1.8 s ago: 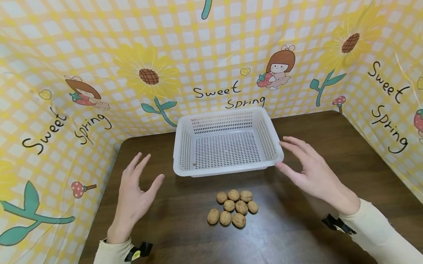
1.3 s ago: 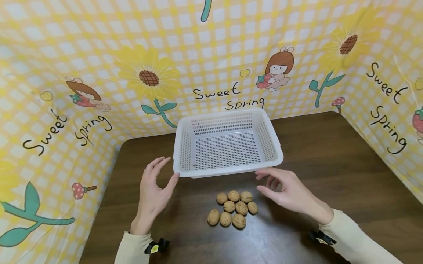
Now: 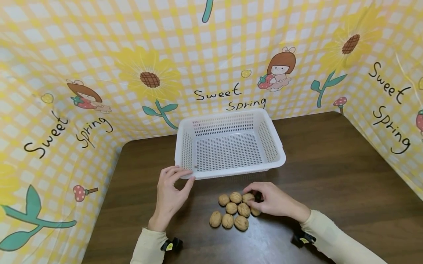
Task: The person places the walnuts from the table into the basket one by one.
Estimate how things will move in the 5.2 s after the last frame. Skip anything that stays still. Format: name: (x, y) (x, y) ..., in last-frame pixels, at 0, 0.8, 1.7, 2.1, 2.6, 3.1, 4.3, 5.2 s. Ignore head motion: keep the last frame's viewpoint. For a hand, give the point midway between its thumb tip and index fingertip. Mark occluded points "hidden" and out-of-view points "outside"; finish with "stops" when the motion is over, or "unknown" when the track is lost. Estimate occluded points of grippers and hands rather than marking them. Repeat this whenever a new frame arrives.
brown walnut: (248, 198) (247, 194) (242, 171) (232, 149) (230, 131) (232, 131) (233, 140) (233, 140)
right hand: (237, 197) (237, 193) (233, 170) (224, 148) (221, 129) (223, 130) (222, 132) (213, 154)

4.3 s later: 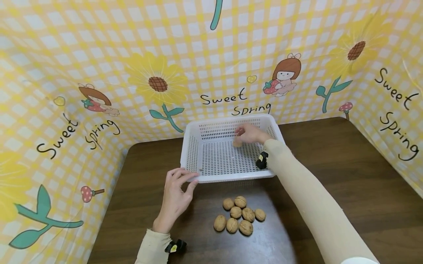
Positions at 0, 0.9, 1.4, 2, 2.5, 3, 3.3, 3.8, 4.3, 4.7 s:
brown walnut: (220, 223) (220, 223) (220, 223) (220, 223) (219, 222) (217, 217) (217, 212) (217, 194) (215, 166) (214, 146)
right hand: (227, 136) (218, 157) (214, 200) (209, 218) (210, 224) (207, 219) (206, 213) (207, 194) (206, 166) (205, 146)

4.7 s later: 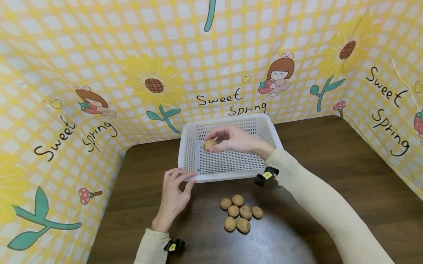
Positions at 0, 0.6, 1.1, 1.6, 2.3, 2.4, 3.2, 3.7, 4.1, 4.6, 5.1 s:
brown walnut: (210, 145) (220, 130) (222, 137) (223, 143) stops
right hand: (201, 145) (212, 129) (214, 137) (215, 143) (213, 138) (211, 136) (206, 151) (215, 191) (225, 197) (228, 199) (228, 199)

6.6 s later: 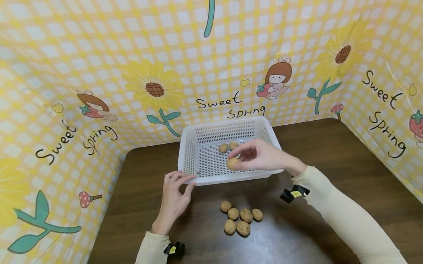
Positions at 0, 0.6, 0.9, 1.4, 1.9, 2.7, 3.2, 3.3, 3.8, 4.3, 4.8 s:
brown walnut: (233, 164) (229, 124) (232, 123) (238, 135) (239, 143) stops
right hand: (226, 163) (221, 123) (222, 121) (229, 135) (231, 142) (228, 138) (227, 131) (227, 132) (222, 157) (226, 202) (237, 215)

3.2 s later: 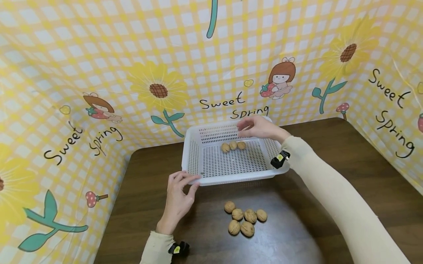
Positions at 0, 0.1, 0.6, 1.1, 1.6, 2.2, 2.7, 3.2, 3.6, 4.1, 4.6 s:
brown walnut: (250, 216) (250, 216) (250, 216) (250, 216) (250, 216) (250, 216) (248, 208) (255, 188) (256, 168) (247, 133) (241, 132)
right hand: (230, 131) (230, 132) (226, 157) (230, 202) (241, 215) (241, 216) (239, 208) (246, 189) (248, 169) (239, 133) (233, 132)

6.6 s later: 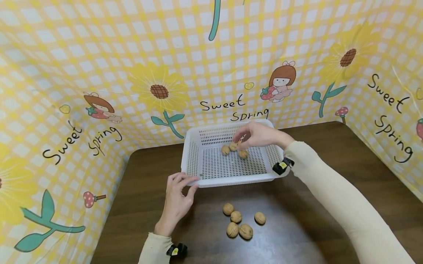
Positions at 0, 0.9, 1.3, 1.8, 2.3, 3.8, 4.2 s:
brown walnut: (260, 218) (260, 218) (260, 218) (260, 217) (259, 216) (235, 138) (235, 146)
right hand: (228, 146) (241, 208) (250, 216) (250, 218) (249, 215) (224, 137) (226, 145)

